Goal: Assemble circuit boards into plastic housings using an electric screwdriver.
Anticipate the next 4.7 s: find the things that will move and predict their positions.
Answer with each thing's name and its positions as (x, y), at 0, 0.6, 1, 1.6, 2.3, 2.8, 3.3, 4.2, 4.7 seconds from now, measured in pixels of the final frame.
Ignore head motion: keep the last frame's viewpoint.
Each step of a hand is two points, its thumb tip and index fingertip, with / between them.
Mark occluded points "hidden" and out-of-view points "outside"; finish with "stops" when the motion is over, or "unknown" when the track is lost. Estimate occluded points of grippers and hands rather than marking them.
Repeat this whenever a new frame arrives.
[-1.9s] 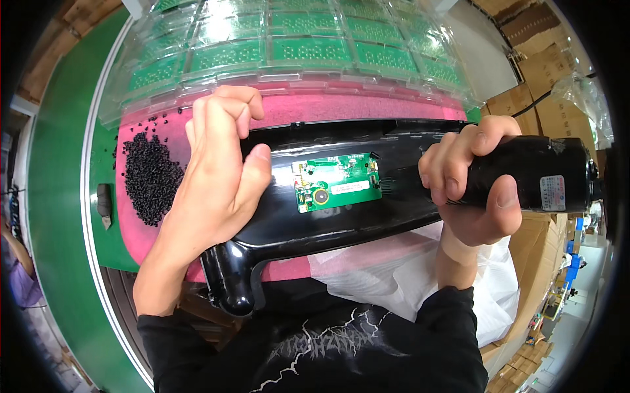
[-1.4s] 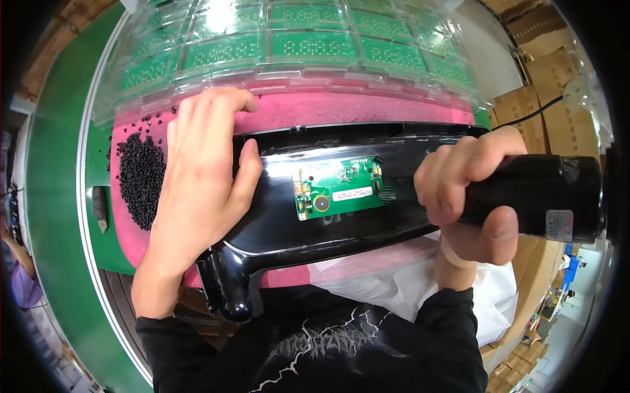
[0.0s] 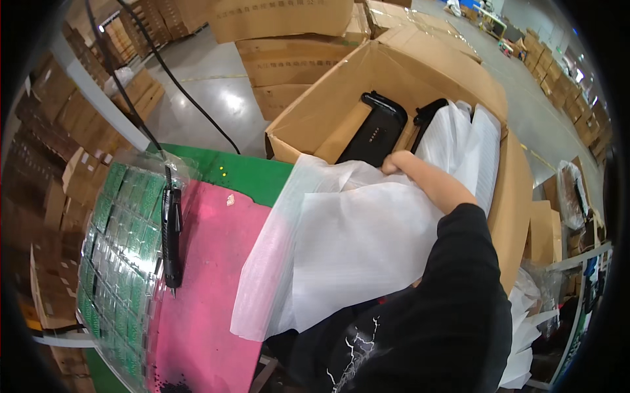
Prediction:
black plastic housing: (372, 136) (371, 135) (385, 67) (231, 262) (237, 304) (239, 306) stops
green circuit board: hidden hidden hidden hidden (121, 214) (79, 217) (140, 326) (216, 336) (209, 329)
white foam sheet: (335, 246) (288, 308) stops
right hand: (378, 174)/(384, 170) (377, 152)/(387, 153) (398, 81)/(406, 75) (215, 208)/(195, 214) (128, 208)/(120, 207) (108, 217)/(91, 214) (157, 318)/(119, 285) (241, 325)/(207, 302) (228, 312)/(198, 302)

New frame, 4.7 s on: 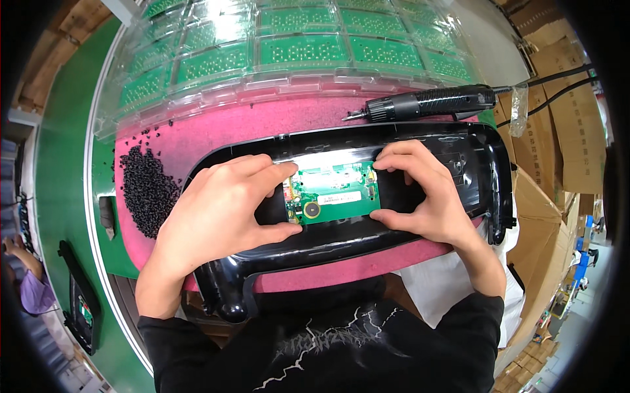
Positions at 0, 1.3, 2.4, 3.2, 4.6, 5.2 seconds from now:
black electric screwdriver: (428, 103) (428, 103) (422, 54) (423, 112) (443, 102) (438, 83)
green circuit board: (333, 193) (309, 185) (305, 168) stops
left hand: (284, 227)/(294, 168) (278, 219)/(276, 161) (173, 161)/(179, 149) (267, 135)/(274, 124) (255, 162)/(286, 150) (244, 179)/(289, 166)
right hand: (382, 213)/(381, 167) (376, 209)/(370, 153) (447, 25)/(418, 6) (554, 116)/(499, 55) (484, 86)/(438, 55) (417, 63)/(393, 50)

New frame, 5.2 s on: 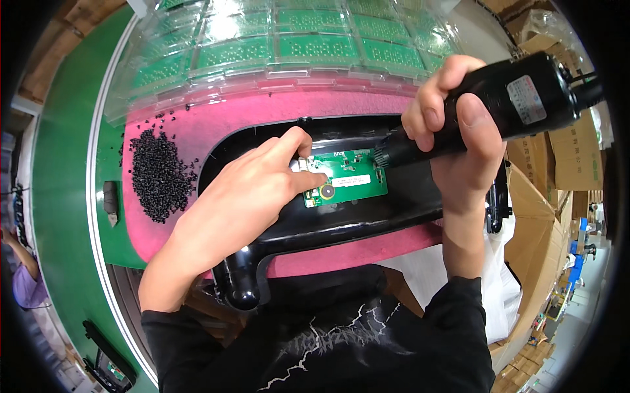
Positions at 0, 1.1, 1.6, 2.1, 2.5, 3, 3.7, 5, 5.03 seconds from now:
black electric screwdriver: (477, 113) (472, 185) (463, 193) (449, 155) (442, 136) (426, 97) (475, 189) (449, 188) (442, 185)
left hand: (274, 190)/(321, 175) (329, 199)/(327, 187) (325, 213)/(336, 196) (293, 162)/(298, 150) (294, 135)/(280, 137) (291, 160)/(285, 152) (324, 193)/(314, 174) (304, 159)/(292, 155) (303, 161)/(293, 157)
right hand: (475, 106)/(441, 78) (601, 222)/(573, 141) (592, 233)/(566, 156) (560, 176)/(483, 88) (476, 129)/(410, 82) (341, 110)/(332, 71) (585, 238)/(566, 164) (365, 311)/(358, 170) (352, 324)/(344, 178)

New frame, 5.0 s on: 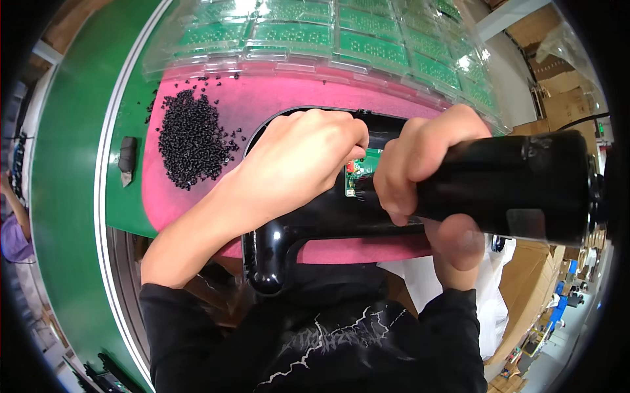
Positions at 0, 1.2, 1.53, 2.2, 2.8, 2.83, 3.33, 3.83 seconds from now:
black plastic housing: (362, 201) (393, 189) (392, 189) (383, 207) hidden hidden hidden hidden
black electric screwdriver: (482, 185) (526, 200) (522, 194) (470, 115) stops
white foam sheet: (443, 290) (443, 290) (443, 290) (443, 290) (460, 289) (453, 287) (545, 329) (499, 337)
white foam sheet: hidden hidden hidden hidden (490, 344) (490, 344) (490, 344) (430, 334)
left hand: (358, 151)/(348, 145) (330, 143)/(347, 127) (311, 128)/(338, 109) (318, 157)/(318, 142) (83, 171)/(67, 159) (82, 170)/(67, 158) (54, 189)/(38, 187) (66, 170)/(56, 153)
right hand: (451, 266)/(425, 159) (547, 212)/(520, 160) (531, 203)/(504, 155) (537, 159)/(525, 130) (463, 297)/(476, 277) (461, 296)/(464, 279) (548, 349)/(549, 344) (459, 324)/(469, 335)

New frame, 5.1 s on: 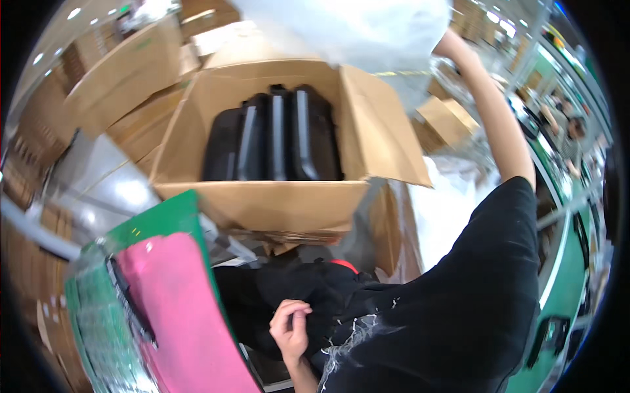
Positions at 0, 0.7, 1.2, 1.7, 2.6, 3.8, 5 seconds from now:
black plastic housing: (317, 136) (317, 136) (317, 136) (334, 142) (167, 238) (212, 347) (216, 369)
green circuit board: hidden hidden hidden hidden hidden (114, 387) (224, 373)
white foam sheet: (345, 25) (472, 245) (486, 226) (486, 226) hidden hidden hidden
white foam sheet: (394, 34) (458, 256) (467, 241) hidden hidden hidden hidden
left hand: (302, 307)/(305, 305) (316, 290)/(323, 289) (320, 308)/(308, 285) (295, 333)/(283, 331) (347, 386)/(328, 373) (205, 384)/(194, 384) (247, 391)/(208, 379)
right hand: (409, 34)/(409, 26) (424, 276)/(431, 268) (456, 132)/(457, 121) (334, 129)/(336, 133) (201, 210)/(197, 211) (129, 386)/(113, 381) (205, 338)/(204, 339)

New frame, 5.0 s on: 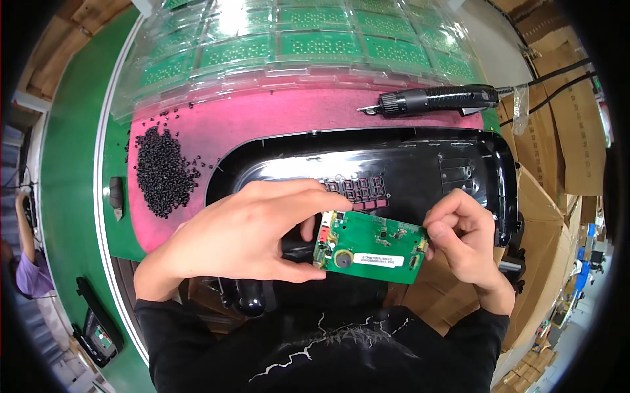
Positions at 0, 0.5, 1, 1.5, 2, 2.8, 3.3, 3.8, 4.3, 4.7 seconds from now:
black electric screwdriver: (435, 99) (435, 99) (435, 99) (435, 99) (436, 66) (480, 195) (462, 185) (463, 182) (490, 118) (481, 114)
green circuit board: (371, 247) (356, 185) (348, 187) stops
left hand: (322, 274)/(358, 208) (305, 219)/(317, 162) (304, 219)/(315, 164) (255, 143)/(244, 133) (206, 144)/(208, 141) (309, 185)/(302, 147) (315, 202)/(311, 154) (310, 181)/(303, 159) (302, 201)/(305, 182) (295, 202)/(305, 187)
right hand: (429, 225)/(427, 221) (399, 209)/(403, 164) (396, 205)/(398, 164) (484, 126)/(495, 96) (485, 47)/(486, 31) unknown

